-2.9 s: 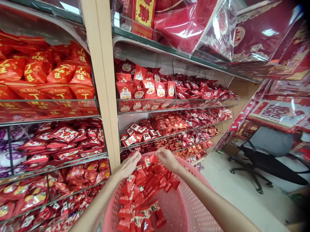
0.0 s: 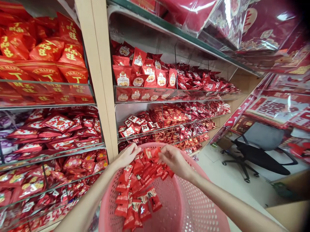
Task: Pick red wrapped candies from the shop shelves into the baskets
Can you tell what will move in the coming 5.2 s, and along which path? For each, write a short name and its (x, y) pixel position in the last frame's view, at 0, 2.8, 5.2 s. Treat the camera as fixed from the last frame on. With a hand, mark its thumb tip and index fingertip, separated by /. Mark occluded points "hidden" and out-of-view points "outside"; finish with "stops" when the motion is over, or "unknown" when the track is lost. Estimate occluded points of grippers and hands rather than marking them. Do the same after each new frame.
pink perforated plastic basket: (161, 193) (158, 187) (159, 186)
right hand: (159, 155)/(161, 158) (157, 143)/(149, 150) (147, 200)/(149, 187)

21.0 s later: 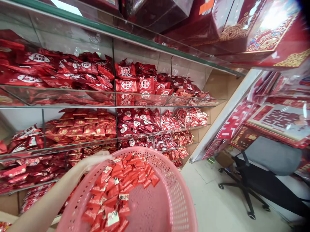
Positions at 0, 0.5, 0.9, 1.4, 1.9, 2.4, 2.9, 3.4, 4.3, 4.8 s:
pink perforated plastic basket: (133, 193) (137, 190) (139, 186) (140, 180) (139, 183) (137, 194) (135, 196) (139, 187) (141, 180) (141, 188)
dark red candy with round white label: hidden hidden hidden hidden hidden (139, 185) (137, 195) stops
dark red candy with round white label: hidden hidden hidden hidden hidden hidden hidden hidden (147, 121) (143, 144)
left hand: (115, 158)/(108, 159) (127, 152)/(119, 156) stops

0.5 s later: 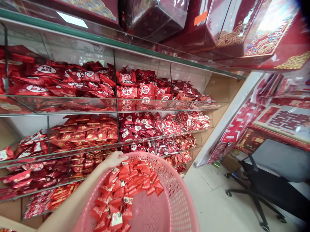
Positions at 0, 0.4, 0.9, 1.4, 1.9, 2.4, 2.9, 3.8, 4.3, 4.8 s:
pink perforated plastic basket: (139, 197) (141, 192) (142, 186) (142, 189) (139, 201) (138, 203) (141, 194) (143, 186) (143, 195) (142, 196)
dark red candy with round white label: hidden hidden hidden hidden (141, 191) (139, 202) (140, 202) (139, 200) (140, 201) (139, 204)
dark red candy with round white label: hidden hidden hidden hidden hidden hidden hidden (149, 125) (145, 149) (141, 196)

